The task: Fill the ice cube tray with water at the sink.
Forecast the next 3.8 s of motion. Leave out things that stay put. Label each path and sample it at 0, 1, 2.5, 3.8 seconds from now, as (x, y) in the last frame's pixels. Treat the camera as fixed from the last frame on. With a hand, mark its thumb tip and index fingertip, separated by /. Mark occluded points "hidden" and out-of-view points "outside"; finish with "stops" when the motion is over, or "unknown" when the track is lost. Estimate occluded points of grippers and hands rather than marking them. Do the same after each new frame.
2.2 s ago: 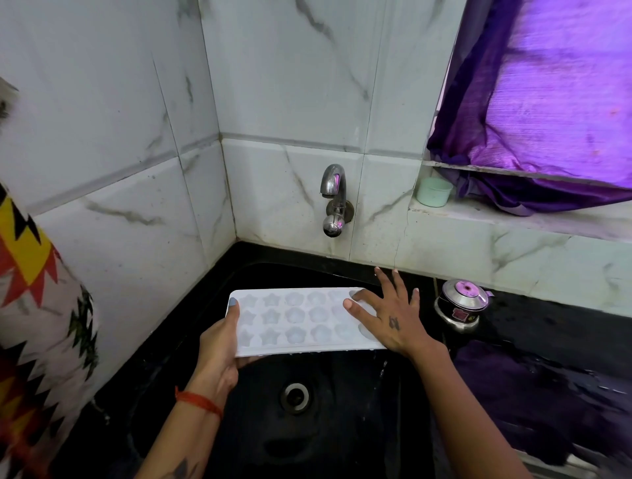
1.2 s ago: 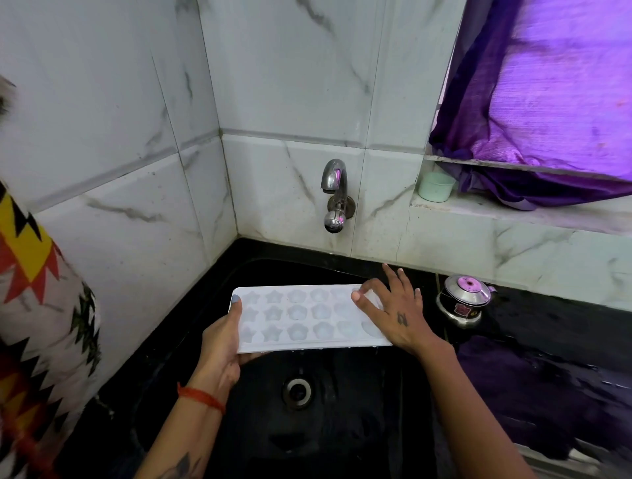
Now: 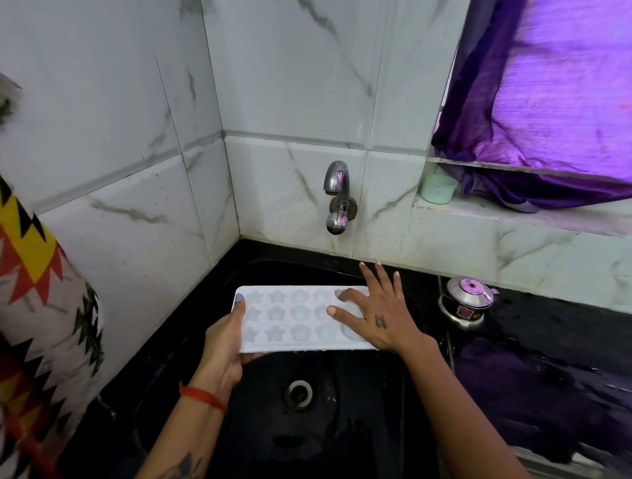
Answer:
right hand: (332, 308)/(333, 295) (335, 311)/(337, 306) (317, 314)/(315, 301) (301, 316)/(305, 300)

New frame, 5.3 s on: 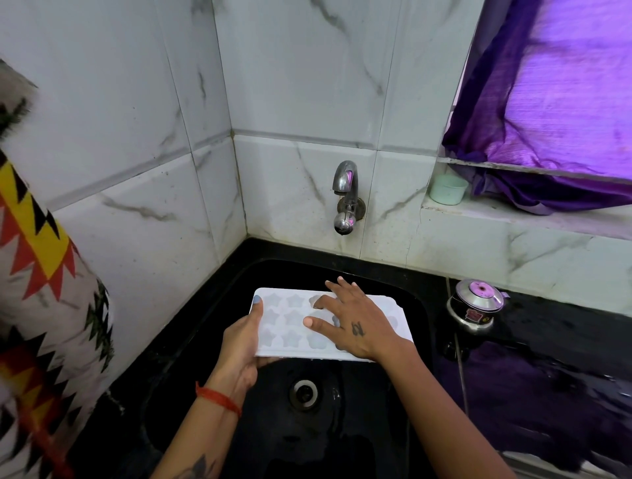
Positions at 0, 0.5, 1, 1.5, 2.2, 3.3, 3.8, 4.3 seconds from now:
right hand: (307, 319)/(309, 305) (292, 313)/(294, 296) (287, 320)/(293, 306) (286, 319)/(290, 305) (289, 314)/(293, 308) (273, 314)/(277, 306) (270, 313)/(272, 307) (270, 313)/(271, 305)

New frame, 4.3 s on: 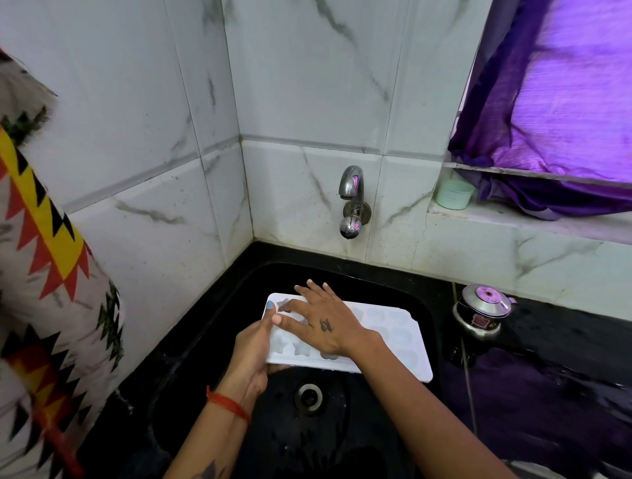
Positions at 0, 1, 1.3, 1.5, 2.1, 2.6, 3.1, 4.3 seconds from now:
white ice cube tray: (345, 336) (323, 321) (321, 323) (320, 323) (319, 323) (319, 323) (319, 322) (324, 324)
left hand: (275, 296)/(290, 310) (258, 293)/(273, 309) (255, 296)/(270, 312) (253, 296)/(269, 312) (253, 296)/(268, 311) (252, 297)/(267, 310) (253, 296)/(269, 311) (256, 297)/(272, 313)
right hand: (276, 316)/(277, 308) (363, 324)/(362, 307) (369, 330)/(371, 320) (365, 329)/(365, 319) (369, 330)/(365, 320) (366, 331)/(365, 323) (367, 330)/(363, 317) (350, 333)/(345, 316)

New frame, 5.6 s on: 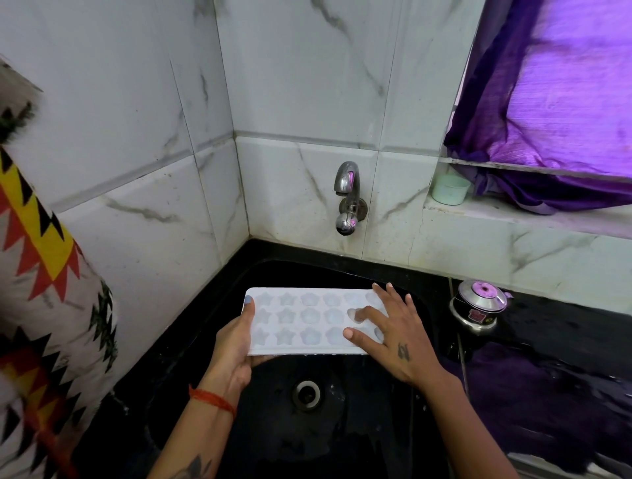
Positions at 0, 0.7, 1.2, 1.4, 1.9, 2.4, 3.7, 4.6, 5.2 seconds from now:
right hand: (350, 330)/(350, 320) (326, 333)/(325, 315) (327, 336)/(328, 324) (330, 336)/(332, 324) (328, 337)/(323, 321) (331, 329)/(331, 310) (300, 341)/(301, 320) (303, 345)/(306, 326) (285, 339)/(291, 314)

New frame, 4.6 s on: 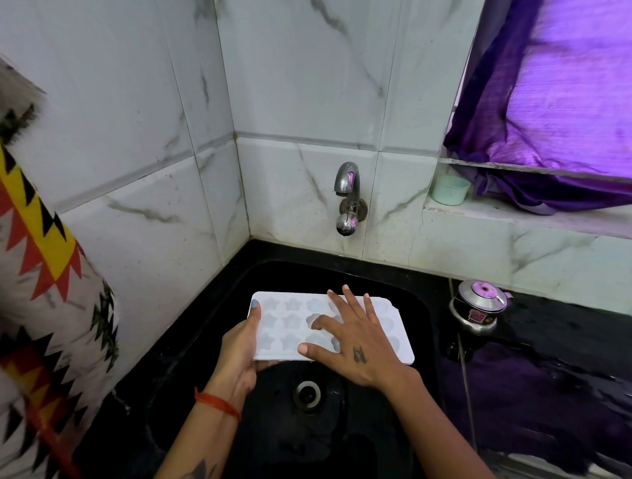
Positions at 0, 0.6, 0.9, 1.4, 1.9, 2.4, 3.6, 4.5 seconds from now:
right hand: (303, 344)/(306, 325) (285, 339)/(291, 313) (283, 344)/(286, 321) (281, 345)/(284, 321) (283, 346)/(287, 322) (281, 349)/(286, 323) (265, 350)/(269, 323) (266, 350)/(266, 325)

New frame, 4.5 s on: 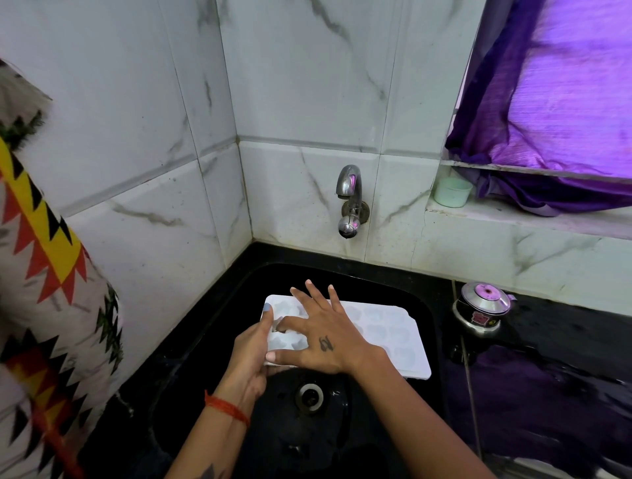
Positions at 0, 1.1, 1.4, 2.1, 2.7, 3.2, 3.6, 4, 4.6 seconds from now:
white ice cube tray: (343, 335) (322, 319) (320, 318) (316, 318) (318, 318) stops
left hand: (272, 300)/(288, 315) (255, 292)/(271, 307) (252, 292)/(268, 308) (247, 294)/(263, 309) (248, 293)/(265, 307) (247, 293)/(264, 308) (250, 293)/(266, 308) stops
right hand: (269, 352)/(269, 327) (352, 320)/(358, 306) (367, 331)/(379, 327) (367, 333)/(373, 338) (367, 334)/(369, 329) (366, 337)/(368, 335) (369, 336)/(375, 331) (355, 329)/(363, 322) (350, 340)/(357, 338)

